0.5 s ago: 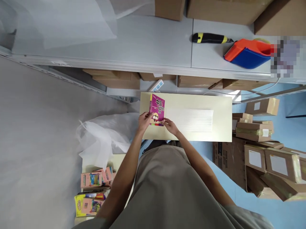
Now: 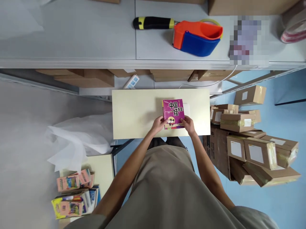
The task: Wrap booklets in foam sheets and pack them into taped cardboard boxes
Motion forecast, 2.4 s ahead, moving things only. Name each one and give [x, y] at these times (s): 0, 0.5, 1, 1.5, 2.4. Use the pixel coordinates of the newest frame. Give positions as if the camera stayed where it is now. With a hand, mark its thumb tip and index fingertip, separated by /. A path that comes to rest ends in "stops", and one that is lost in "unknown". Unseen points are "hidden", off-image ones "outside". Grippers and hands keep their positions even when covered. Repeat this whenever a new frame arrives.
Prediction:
white translucent foam sheet: [185, 112] [185, 112] [184, 113] [184, 114] [176, 113]
right hand: [180, 118]/[180, 116] [183, 119]/[183, 118] [187, 109]/[188, 110] [182, 116]/[182, 114] [178, 110]/[179, 112]

